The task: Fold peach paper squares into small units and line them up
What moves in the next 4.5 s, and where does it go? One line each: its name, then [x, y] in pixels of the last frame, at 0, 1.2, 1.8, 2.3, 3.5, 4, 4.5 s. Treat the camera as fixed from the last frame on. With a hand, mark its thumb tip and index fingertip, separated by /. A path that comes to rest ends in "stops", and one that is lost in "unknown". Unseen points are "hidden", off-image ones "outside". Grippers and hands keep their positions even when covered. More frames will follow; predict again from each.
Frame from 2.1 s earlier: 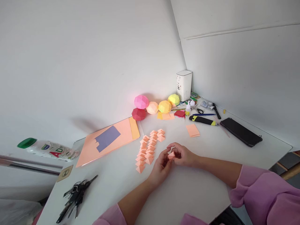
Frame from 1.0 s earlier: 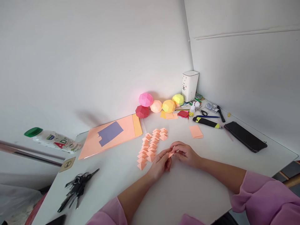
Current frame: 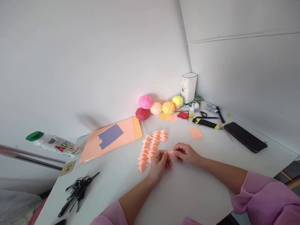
folded peach paper unit: [171, 154] [163, 141] stops
left hand: [169, 151]/[167, 156] [190, 192]/[189, 163] stops
right hand: [175, 151]/[176, 154] [166, 140]/[167, 144] [167, 140]/[166, 144] [186, 137]/[183, 138] unknown

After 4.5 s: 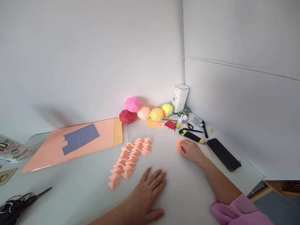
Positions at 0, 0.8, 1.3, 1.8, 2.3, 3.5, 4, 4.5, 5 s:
peach paper square: [180, 145] [152, 183] [154, 179] [155, 176] stops
left hand: [162, 214]/[170, 184] [153, 169]/[161, 170] [152, 169]/[165, 178] [159, 175]/[159, 178] [158, 175]/[161, 181] [154, 172]/[158, 176] stops
right hand: [184, 148]/[182, 150] [156, 195]/[158, 189] [160, 177]/[161, 180] [159, 176]/[162, 178] [159, 175]/[161, 177] [159, 177]/[163, 179] [159, 174]/[165, 180] stops

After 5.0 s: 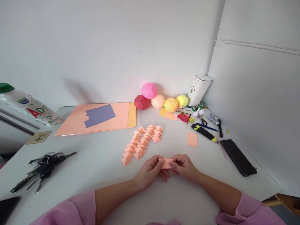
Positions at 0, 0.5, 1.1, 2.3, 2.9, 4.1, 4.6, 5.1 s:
left hand: [164, 159]/[167, 166] [164, 158]/[167, 166] [165, 159]/[166, 166] [169, 171]/[165, 173] [169, 174]/[166, 176] [169, 172]/[165, 173] [168, 168]/[162, 170] [162, 156]/[164, 165]
right hand: [170, 162]/[174, 170] [170, 162]/[174, 170] [169, 163]/[174, 170] [171, 165]/[176, 171] [171, 174]/[171, 173] [171, 170]/[170, 171] [171, 169]/[171, 169] [169, 168]/[170, 170]

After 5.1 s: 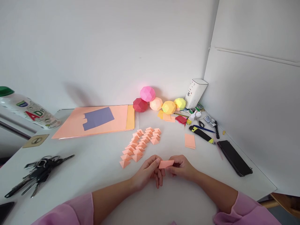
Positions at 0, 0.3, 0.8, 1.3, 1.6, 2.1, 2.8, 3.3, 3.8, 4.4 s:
left hand: [160, 158]/[162, 166] [163, 162]/[163, 166] [165, 161]/[165, 165] [165, 161]/[167, 165] [168, 166]/[166, 168] [168, 165]/[163, 170] [166, 162]/[164, 167] [167, 163]/[165, 167] [167, 165]/[165, 169] [167, 172]/[164, 176]
right hand: [167, 169]/[168, 171] [166, 168]/[168, 172] [168, 168]/[167, 150] [167, 168]/[164, 169] [167, 166]/[167, 167] [167, 166]/[167, 168] [167, 162]/[167, 165] [167, 162]/[172, 168] [167, 163]/[172, 170] [168, 171]/[171, 174]

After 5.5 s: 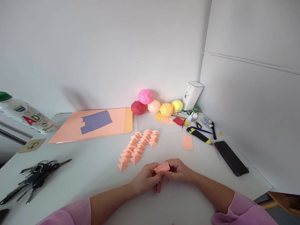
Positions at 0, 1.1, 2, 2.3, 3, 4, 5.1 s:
peach paper square: [162, 168] [162, 162] [165, 167] [165, 169] [162, 161] [162, 164] [162, 165]
left hand: [166, 173]/[162, 176] [163, 164]/[159, 163] [164, 165]/[163, 176] [163, 165]/[164, 175] [160, 158]/[161, 164] [160, 160]/[162, 171] [164, 164]/[165, 173]
right hand: [164, 174]/[161, 175] [169, 169]/[166, 160] [166, 165]/[171, 170] [168, 162]/[175, 170] [166, 167]/[168, 167] [166, 168]/[164, 172] [165, 167]/[167, 169]

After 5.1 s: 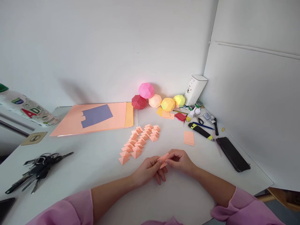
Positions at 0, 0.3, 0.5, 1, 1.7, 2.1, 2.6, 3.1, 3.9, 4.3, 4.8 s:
left hand: [166, 159]/[166, 168] [164, 158]/[165, 168] [167, 162]/[165, 167] [165, 161]/[165, 166] [161, 160]/[165, 160] [162, 160]/[165, 154] [162, 156]/[167, 161] [164, 157]/[166, 163] stops
right hand: [166, 161]/[168, 164] [166, 160]/[170, 163] [165, 160]/[170, 163] [166, 160]/[168, 162] [170, 156]/[164, 155] [169, 155]/[163, 155] [167, 159]/[165, 157] [170, 154]/[170, 158] [166, 159]/[168, 162] stops

